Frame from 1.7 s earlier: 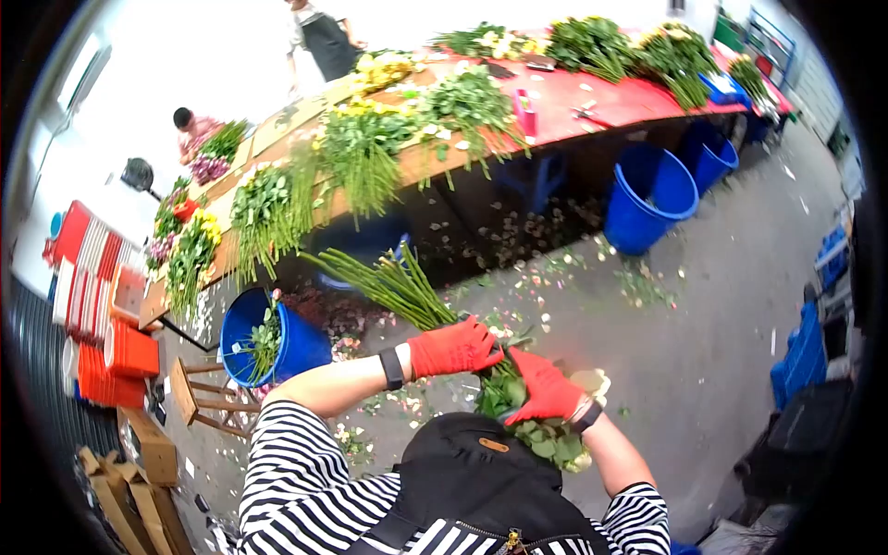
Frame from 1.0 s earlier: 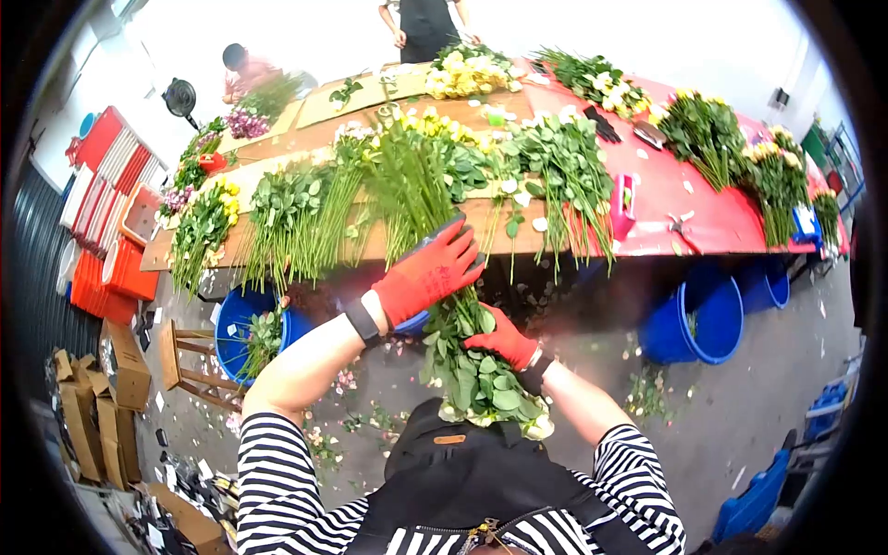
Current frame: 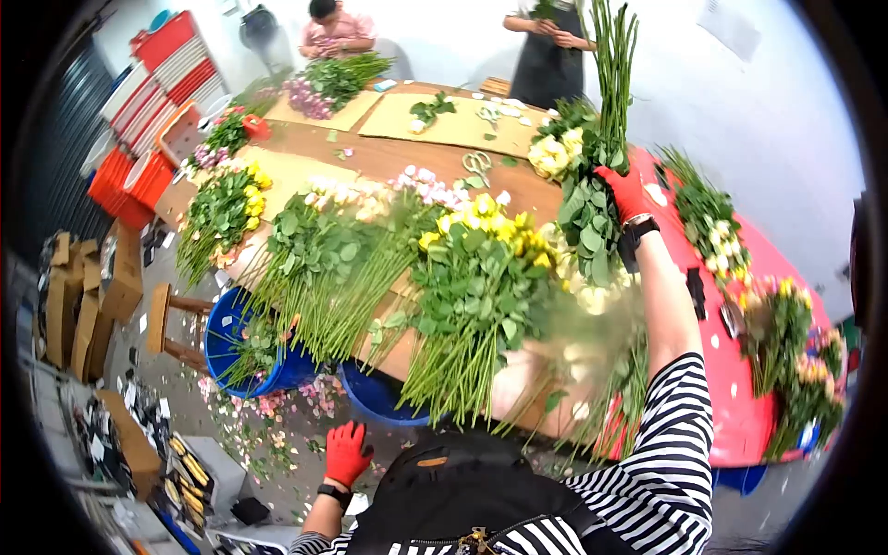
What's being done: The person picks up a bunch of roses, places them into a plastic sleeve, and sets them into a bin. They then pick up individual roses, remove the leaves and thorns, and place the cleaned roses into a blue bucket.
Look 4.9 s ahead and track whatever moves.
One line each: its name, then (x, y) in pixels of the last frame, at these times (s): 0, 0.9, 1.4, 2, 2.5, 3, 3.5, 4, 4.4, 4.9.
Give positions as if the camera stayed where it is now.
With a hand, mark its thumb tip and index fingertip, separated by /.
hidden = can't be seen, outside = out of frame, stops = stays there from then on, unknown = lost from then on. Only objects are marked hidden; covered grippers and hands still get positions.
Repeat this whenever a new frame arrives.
bunch of cream roses: (599, 187) (542, 190) (408, 296) hidden hidden hidden hidden hidden hidden hidden
bunch of pale yellow roses: hidden hidden hidden hidden hidden hidden (161, 499) (160, 500) (138, 497) (149, 488)
black wrapper with clear plastic sleeve: hidden hidden hidden hidden hidden hidden (173, 521) (168, 515) (142, 509) (150, 491)
black corrugated paper wrapper: hidden hidden hidden hidden hidden (176, 484) (176, 484) (171, 477) (148, 475) (161, 475)
left hand: (372, 451)/(363, 427) (415, 498)/(399, 490) (400, 535)/(390, 529) outside outside outside (183, 528)/(179, 530) (178, 520)/(178, 522) (148, 505)/(149, 509) (153, 481)/(157, 486)
right hand: (597, 168)/(606, 152) (532, 184)/(548, 166) (372, 469)/(357, 449) outside (195, 521)/(194, 514) (164, 512)/(162, 506) (169, 495)/(167, 494) (168, 482)/(166, 482) (144, 479)/(139, 474) (159, 487)/(158, 479)

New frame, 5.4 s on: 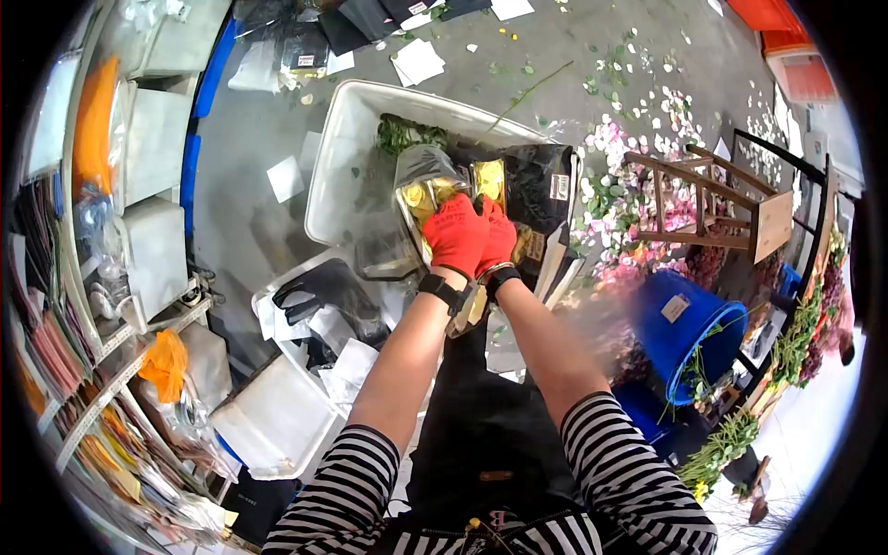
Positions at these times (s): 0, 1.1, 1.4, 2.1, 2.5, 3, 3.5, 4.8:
bunch of pale yellow roses: (451, 183) (547, 477) (590, 515) (583, 548) outside outside outside outside
black wrapper with clear plastic sleeve: (427, 178) (605, 530) (722, 477) (692, 478) outside outside (335, 552) (299, 511)
black corrugated paper wrapper: (488, 180) (644, 393) (714, 385) (626, 422) (427, 531) (380, 540) (346, 533) outside
left hand: (491, 204)/(466, 211) (541, 314)/(542, 306) (529, 482)/(549, 480) outside outside outside outside outside
right hand: (464, 217)/(482, 198) outside/(728, 529) (765, 437)/(767, 418) (733, 355)/(730, 333) (517, 506)/(498, 485) (392, 524)/(375, 516) (284, 510)/(287, 500) (242, 494)/(248, 486)

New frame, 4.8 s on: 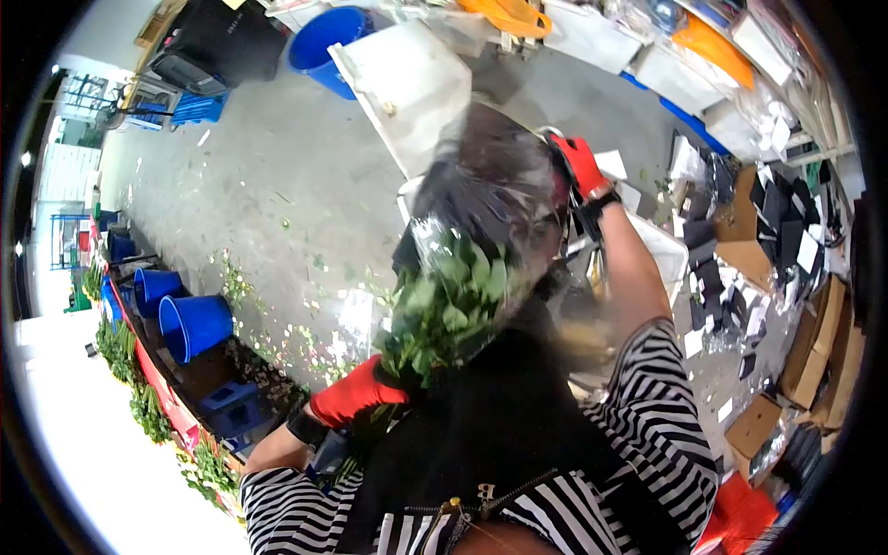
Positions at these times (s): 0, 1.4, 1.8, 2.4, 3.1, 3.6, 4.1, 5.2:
bunch of pale yellow roses: (437, 316) (402, 328) (397, 376) (348, 350) (392, 341) (392, 361) (405, 367) (413, 350)
black wrapper with clear plastic sleeve: (493, 187) (509, 221) (567, 192) (642, 136) (497, 220) (497, 220) (497, 220) hidden
black corrugated paper wrapper: (411, 250) (371, 242) (395, 270) (342, 270) (366, 274) (386, 282) (416, 293) (574, 207)
left hand: (410, 395)/(423, 358) (368, 417)/(377, 395) (359, 444)/(365, 404) (334, 411)/(332, 385) (364, 419)/(366, 395) (363, 418)/(362, 393) (367, 413)/(358, 387) (366, 439)/(360, 394)
right hand: (552, 137)/(544, 142) (559, 208)/(558, 213) (602, 136)/(617, 146) (699, 113)/(709, 137) (461, 249)/(454, 231) (512, 217)/(516, 209) (436, 227)/(444, 225) (616, 189)/(618, 198)

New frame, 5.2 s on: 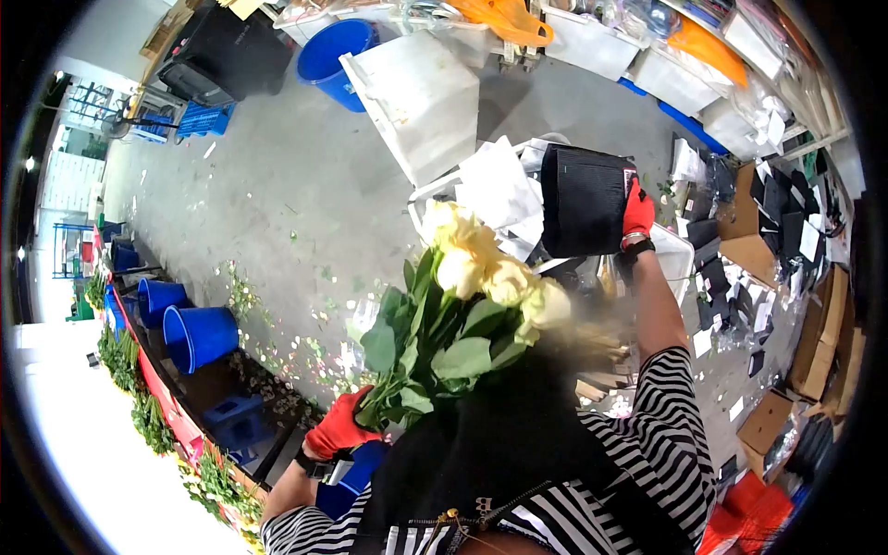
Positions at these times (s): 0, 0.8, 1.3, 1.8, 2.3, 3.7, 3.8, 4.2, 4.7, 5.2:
bunch of pale yellow roses: (437, 340) (353, 390) (312, 485) (281, 494) (242, 446) outside outside stops
left hand: (389, 434)/(383, 388) (340, 412)/(338, 394) (309, 492)/(304, 490) (271, 508)/(259, 501) outside (296, 524)/(301, 530) (295, 525)/(301, 530) (295, 526)/(302, 528) (281, 531)/(289, 538) (286, 495)/(298, 500)
right hand: (625, 181)/(626, 191) (380, 390)/(321, 340) (328, 486)/(310, 481) (281, 485)/(278, 481) (238, 451)/(240, 455) outside outside outside outside (258, 512)/(271, 516)

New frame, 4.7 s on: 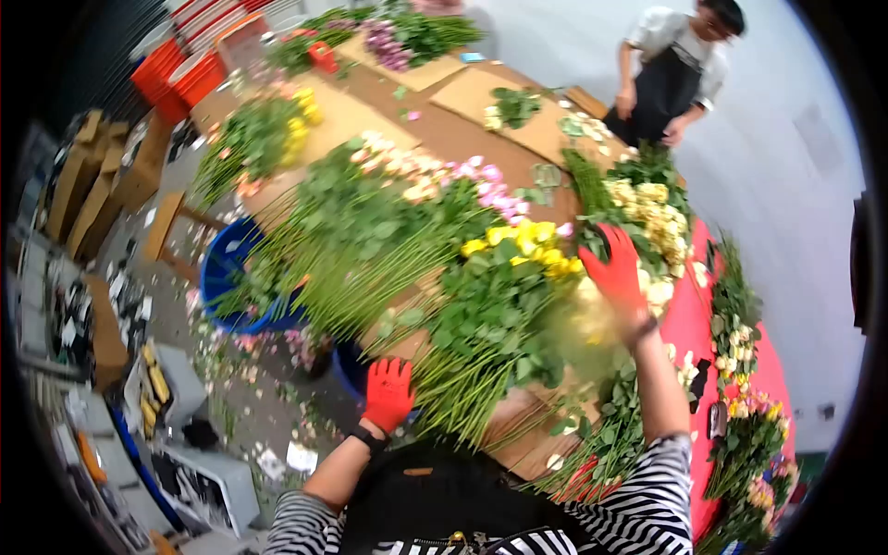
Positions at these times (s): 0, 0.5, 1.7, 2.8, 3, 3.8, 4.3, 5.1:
left hand: (413, 388)/(407, 364) (302, 480)/(293, 463) (161, 407)/(161, 403) (138, 285)/(143, 277) (143, 277)/(149, 270) (157, 223)/(164, 212) (193, 155)/(199, 145) (204, 142)/(211, 134)
right hand: (580, 255)/(596, 229) (306, 509)/(304, 483) (191, 343)/(208, 339) (243, 274)/(251, 273) (256, 274)/(263, 276) (214, 300)/(217, 296) (197, 257)/(208, 258) (202, 161)/(210, 148)

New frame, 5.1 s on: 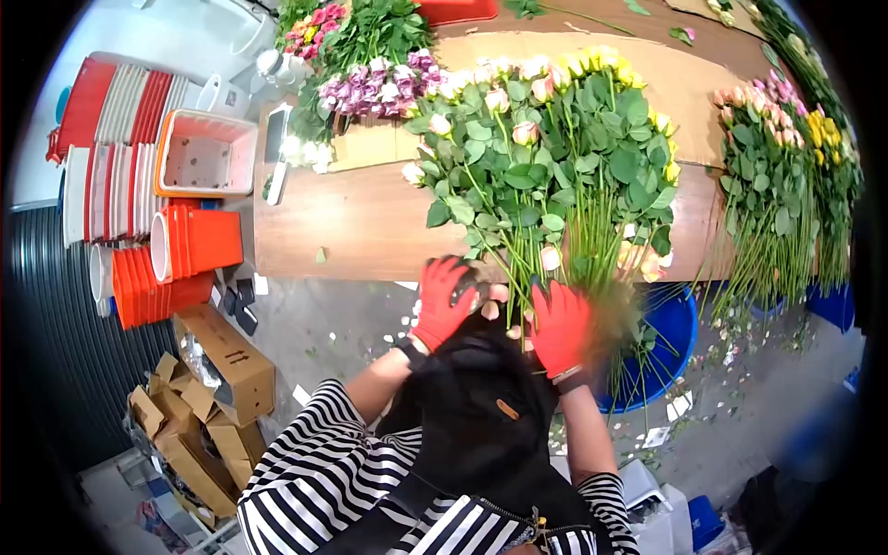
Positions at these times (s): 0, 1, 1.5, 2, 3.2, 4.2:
left hand: (474, 292)/(466, 268) (467, 328)/(464, 301) (475, 333)/(478, 306) (432, 369)/(432, 347) (434, 340)/(438, 315) (520, 341)/(530, 313)
right hand: (536, 319)/(535, 287) (553, 351)/(565, 341) (515, 369)/(529, 361) (526, 320)/(538, 311) (554, 352)/(574, 345) (527, 382)/(539, 376)

